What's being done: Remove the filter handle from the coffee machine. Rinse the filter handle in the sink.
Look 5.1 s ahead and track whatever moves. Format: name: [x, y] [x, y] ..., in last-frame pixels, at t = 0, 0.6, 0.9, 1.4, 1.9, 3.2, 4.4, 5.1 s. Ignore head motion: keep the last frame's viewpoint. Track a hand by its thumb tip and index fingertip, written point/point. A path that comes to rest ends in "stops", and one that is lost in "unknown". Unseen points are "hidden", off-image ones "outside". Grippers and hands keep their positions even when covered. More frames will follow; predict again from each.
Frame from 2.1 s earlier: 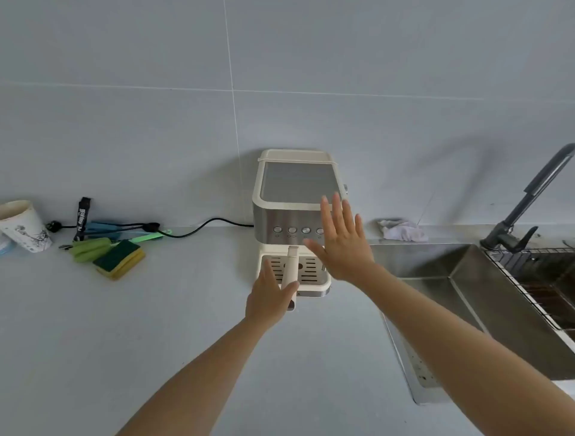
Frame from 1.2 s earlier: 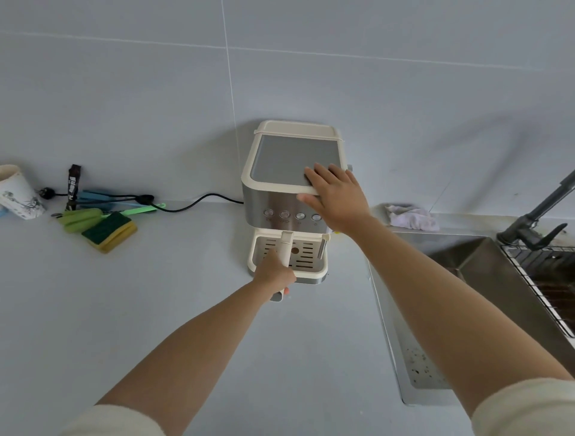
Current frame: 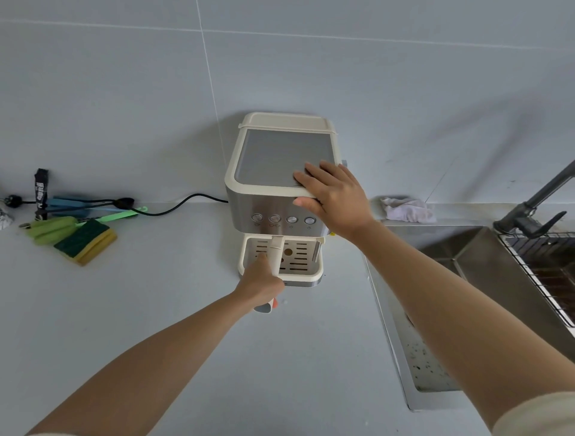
white-handled metal portafilter: [276, 252] [247, 247] [235, 242] [228, 247] [230, 293] [481, 285] [474, 264] [478, 262]
left hand: [273, 286]/[276, 264] [232, 273]/[241, 258] [219, 259]/[236, 243] [202, 265]/[215, 254] [207, 318]/[213, 307] [473, 316]/[466, 301] [466, 290]/[462, 279] [469, 288]/[466, 277]
right hand: [297, 192]/[300, 172] [295, 190]/[301, 172] [296, 190]/[302, 171] [295, 189]/[300, 172] [291, 188]/[300, 176] [555, 238]/[573, 223] [536, 217]/[526, 216] [544, 221]/[535, 219]

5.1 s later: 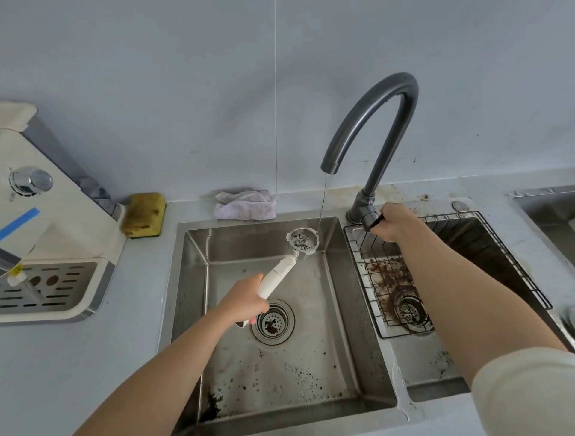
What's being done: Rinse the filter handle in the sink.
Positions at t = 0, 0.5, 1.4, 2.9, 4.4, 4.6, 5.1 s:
white-handled metal portafilter: [278, 273] [282, 272] [303, 257] [295, 259] [290, 254] [296, 253] [301, 267]
left hand: [263, 307]/[265, 292] [268, 305]/[269, 291] [292, 287]/[289, 266] [290, 295]/[286, 285] [279, 284]/[273, 266] [289, 285]/[282, 265] [309, 296]/[303, 281]
right hand: [378, 212]/[371, 209] [357, 235]/[355, 226] [297, 255]/[302, 243] [291, 257]/[293, 246] [291, 248]/[283, 245] [296, 247]/[289, 245] [295, 253]/[300, 250]

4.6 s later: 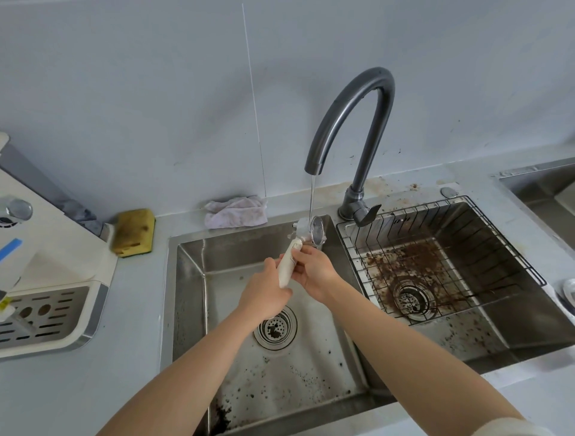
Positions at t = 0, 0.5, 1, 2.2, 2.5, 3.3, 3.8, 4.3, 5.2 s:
white-handled metal portafilter: [290, 256] [297, 269] [300, 280] [288, 262] [286, 258] [299, 246] [309, 208] [316, 194] [306, 216]
left hand: [286, 289]/[277, 269] [307, 298]/[300, 284] [311, 311]/[310, 293] [292, 291]/[271, 278] [299, 292]/[280, 281] [306, 282]/[296, 259] [318, 240]/[310, 231] [327, 225]/[324, 217] [310, 256]/[309, 241]
right hand: [290, 250]/[283, 249] [290, 256]/[294, 253] [291, 268]/[301, 250] [283, 259]/[281, 248] [277, 256]/[279, 244] [296, 235]/[290, 225] [308, 192]/[301, 181] [312, 180]/[312, 168] [304, 192]/[307, 194]

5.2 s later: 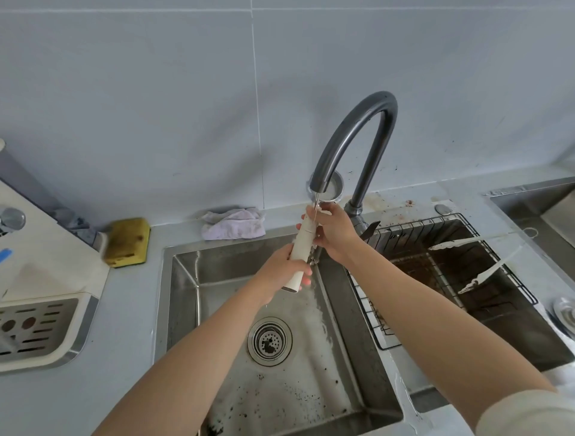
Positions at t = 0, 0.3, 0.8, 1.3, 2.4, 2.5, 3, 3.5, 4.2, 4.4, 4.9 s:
white-handled metal portafilter: [307, 231] [302, 249] [294, 288] [291, 298] [292, 271] [291, 273] [294, 275] [261, 286] [214, 282] [221, 284] [232, 288]
left hand: [310, 271]/[310, 256] [300, 291]/[302, 280] [292, 328]/[298, 323] [293, 340]/[298, 325] [293, 312]/[291, 306] [294, 313]/[291, 309] [297, 317]/[296, 312] [270, 311]/[267, 326] [217, 316]/[199, 292] [207, 311]/[193, 286] [212, 313]/[205, 293]
right hand: [305, 207]/[309, 209] [299, 227]/[304, 226] [290, 266]/[298, 262] [290, 275]/[295, 271] [391, 206]/[377, 222] [387, 204]/[370, 223] [377, 192]/[346, 202] [247, 285]/[253, 278] [204, 289]/[202, 273] [201, 278]/[208, 269] [216, 278]/[222, 276]

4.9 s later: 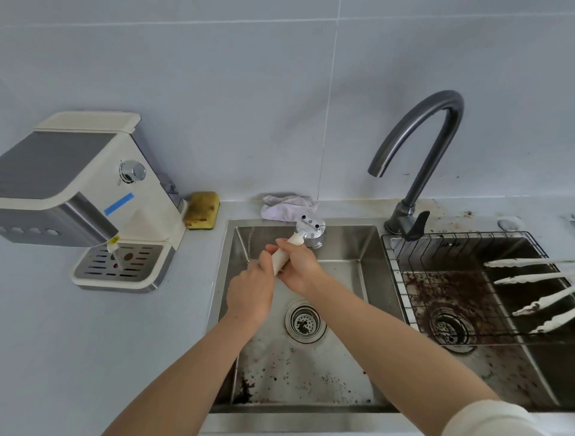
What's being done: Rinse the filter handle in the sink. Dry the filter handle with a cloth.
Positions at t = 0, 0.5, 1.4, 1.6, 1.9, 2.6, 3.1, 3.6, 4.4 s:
white-handled metal portafilter: [284, 254] [272, 250] [248, 248] [246, 248] [243, 247] [264, 232] [284, 252] [258, 254] [263, 265]
pale lilac cloth: [287, 209] [287, 209] [287, 209] [287, 209] [280, 209] [279, 210] [288, 208] [317, 234] [276, 238]
left hand: [265, 272]/[262, 255] [278, 272]/[262, 268] [253, 272]/[249, 270] [250, 272]/[247, 270] [247, 270]/[244, 268] [275, 253]/[270, 250] [298, 280]/[293, 273] [239, 279]/[246, 261] [244, 287]/[246, 268]
right hand: [273, 243]/[278, 242] [262, 251]/[266, 248] [278, 223]/[286, 215] [279, 213]/[271, 192] [282, 213]/[271, 199] [282, 202]/[277, 195] [287, 199]/[291, 184] [298, 203]/[295, 219] [278, 238]/[267, 231]

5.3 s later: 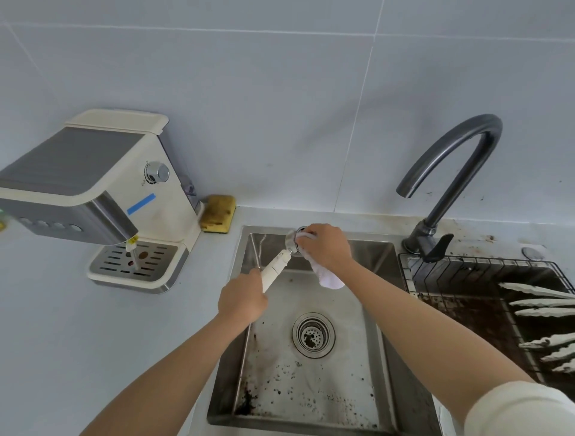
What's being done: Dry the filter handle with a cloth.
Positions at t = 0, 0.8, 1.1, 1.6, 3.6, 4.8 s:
white-handled metal portafilter: [274, 268] [274, 274] [272, 280] [270, 274] [302, 243] [289, 232]
pale lilac cloth: [323, 268] [331, 271] [323, 277] [321, 266] [297, 248] [290, 266]
left hand: [263, 292]/[256, 273] [257, 298]/[254, 281] [257, 305]/[253, 289] [261, 302]/[258, 294] [302, 271]/[299, 272] [291, 243]/[283, 234]
right hand: [306, 243]/[304, 250] [308, 251]/[308, 262] [304, 251]/[306, 262] [318, 237]/[313, 249] [286, 238]/[288, 239] [271, 254]/[269, 252]

